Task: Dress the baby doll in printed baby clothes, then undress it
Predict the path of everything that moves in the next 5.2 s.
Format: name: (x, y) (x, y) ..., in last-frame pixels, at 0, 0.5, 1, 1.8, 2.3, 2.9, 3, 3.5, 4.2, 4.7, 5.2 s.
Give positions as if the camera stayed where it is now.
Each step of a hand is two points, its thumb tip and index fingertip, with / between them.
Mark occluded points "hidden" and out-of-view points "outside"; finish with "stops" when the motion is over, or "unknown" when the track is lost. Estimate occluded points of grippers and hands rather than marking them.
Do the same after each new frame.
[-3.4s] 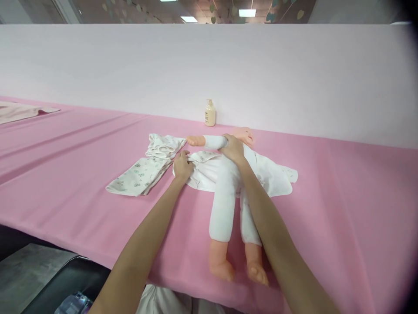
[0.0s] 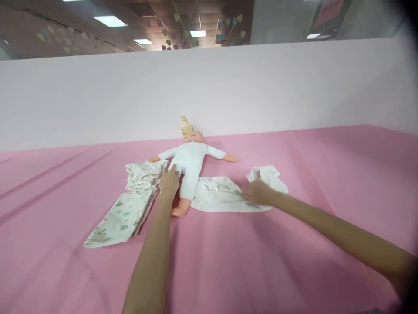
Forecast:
baby doll with white body: (190, 159) (196, 169) stops
left hand: (178, 172)/(176, 165) (272, 244)/(268, 231) unknown

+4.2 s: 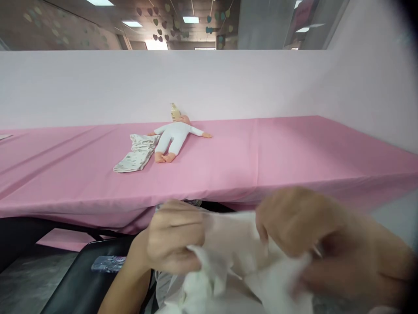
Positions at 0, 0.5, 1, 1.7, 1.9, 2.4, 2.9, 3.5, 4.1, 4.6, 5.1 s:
white baby shirt with green print: (234, 262) (226, 196) (216, 220) (223, 222) (210, 221) (216, 199) (213, 221) (210, 226) (208, 234) (198, 228) (179, 226)
left hand: (204, 242)/(185, 250) (204, 183)/(199, 184) unknown
right hand: (273, 257)/(289, 263) (240, 185)/(254, 195) (233, 204)/(243, 204) (232, 185)/(241, 194) (221, 193)/(227, 199) (215, 213)/(217, 195) (222, 207)/(218, 192) (217, 209)/(218, 199) (211, 213)/(203, 205) (207, 216)/(211, 203) (204, 223)/(200, 215)

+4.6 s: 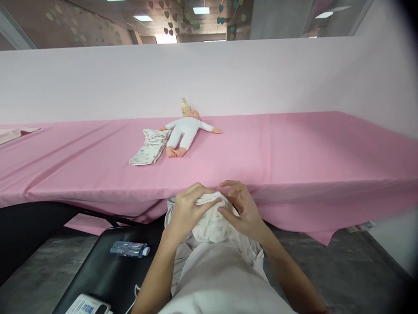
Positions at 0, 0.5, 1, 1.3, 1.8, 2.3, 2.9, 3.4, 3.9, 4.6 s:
white baby shirt with green print: (213, 221) (193, 218) (213, 193) (221, 206) (197, 229) (200, 216) (198, 196) (200, 199) (205, 209) (214, 209)
left hand: (217, 200)/(216, 195) (197, 204)/(195, 198) (188, 191)/(186, 187) (181, 190)/(190, 193) (186, 210)/(179, 224) (205, 186)/(187, 201) (198, 166)/(194, 180) (193, 160)/(190, 175) (193, 157)/(185, 175) (228, 247)/(221, 281)
right hand: (222, 210)/(226, 197) (216, 216)/(211, 209) (256, 185)/(241, 183) (270, 200)/(252, 195) (218, 219)/(213, 211) (209, 231)/(214, 207) (203, 224)/(201, 214) (205, 237)/(204, 240) (211, 220)/(207, 206) (220, 203)/(218, 199)

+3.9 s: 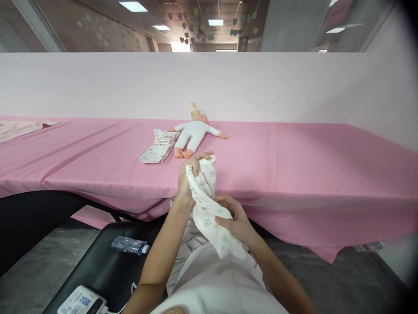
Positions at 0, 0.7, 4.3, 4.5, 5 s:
white baby shirt with green print: (210, 209) (219, 210) (153, 151) stops
white baby shirt with orange print: hidden hidden (250, 158) (274, 163) (285, 170)
folded baby pants with orange print: hidden hidden (252, 170) (268, 177) (281, 179)
left hand: (203, 158)/(194, 175) (234, 246)/(225, 279) unknown
right hand: (216, 221)/(212, 207) (224, 206)/(223, 201) (262, 156)/(253, 157) (274, 166)/(279, 163) (292, 168)/(299, 163)

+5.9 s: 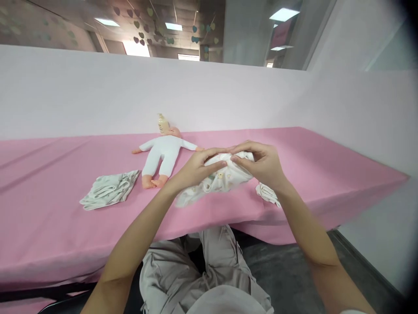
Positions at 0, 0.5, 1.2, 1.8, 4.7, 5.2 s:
white baby shirt with orange print: (217, 177) (208, 165) (215, 175) (206, 145) (214, 169) (209, 166)
left hand: (227, 161)/(230, 155) (205, 149)/(205, 158) (215, 151)/(215, 160) (196, 139)/(200, 140) (190, 150)/(188, 151) (187, 151)/(185, 149)
right hand: (234, 156)/(231, 152) (212, 155)/(211, 151) (217, 145)/(220, 154) (222, 132)/(223, 136) (236, 150)/(235, 151) (229, 148)/(230, 149)

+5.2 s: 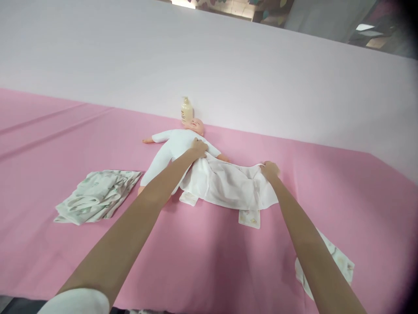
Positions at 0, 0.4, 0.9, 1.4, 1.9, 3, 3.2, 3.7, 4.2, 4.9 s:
baby doll with white body: (180, 145) (180, 145) (180, 145) (180, 145) (180, 145) (175, 144) (180, 136) (235, 172) (234, 179) (238, 184)
white baby shirt with orange print: (229, 184) (227, 186) (229, 187) (227, 193) (228, 192) (198, 191) stops
left hand: (206, 157)/(205, 153) (210, 162)/(210, 163) (192, 192)/(194, 195) (187, 204)/(186, 199) (185, 201)/(190, 202) (168, 147)/(164, 145) (170, 140)/(160, 133) (224, 179)/(224, 172) (224, 187)/(223, 177) (226, 188)/(222, 179)
right hand: (262, 166)/(263, 167) (243, 166)/(241, 164) (270, 209)/(262, 207) (254, 221)/(251, 212) (268, 218)/(253, 214) unknown

